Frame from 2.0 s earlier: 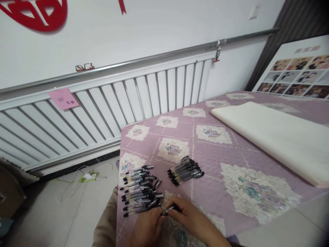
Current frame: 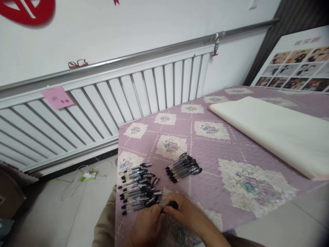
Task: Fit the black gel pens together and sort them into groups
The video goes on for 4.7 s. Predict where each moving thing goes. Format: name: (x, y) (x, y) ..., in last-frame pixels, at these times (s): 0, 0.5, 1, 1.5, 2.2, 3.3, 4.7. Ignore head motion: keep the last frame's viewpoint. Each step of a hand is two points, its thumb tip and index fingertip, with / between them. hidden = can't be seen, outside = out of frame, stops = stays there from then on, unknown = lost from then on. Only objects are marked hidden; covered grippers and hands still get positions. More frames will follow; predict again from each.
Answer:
black gel pen: (162, 210) (164, 212) (165, 212) (165, 211) hidden hidden (141, 219)
black pen cap: (173, 205) (174, 206) (175, 208) (176, 207) hidden (164, 212) (145, 218)
left hand: (161, 214)/(163, 217) (161, 214)/(164, 216) (162, 215)/(165, 216) (163, 214)/(165, 216) (152, 226)/(152, 226) unknown
right hand: (166, 209)/(167, 212) (164, 205)/(167, 209) (170, 211)/(171, 214) (173, 210)/(171, 210) (153, 232)/(153, 237) (162, 213)/(159, 211) (146, 214)/(149, 224)

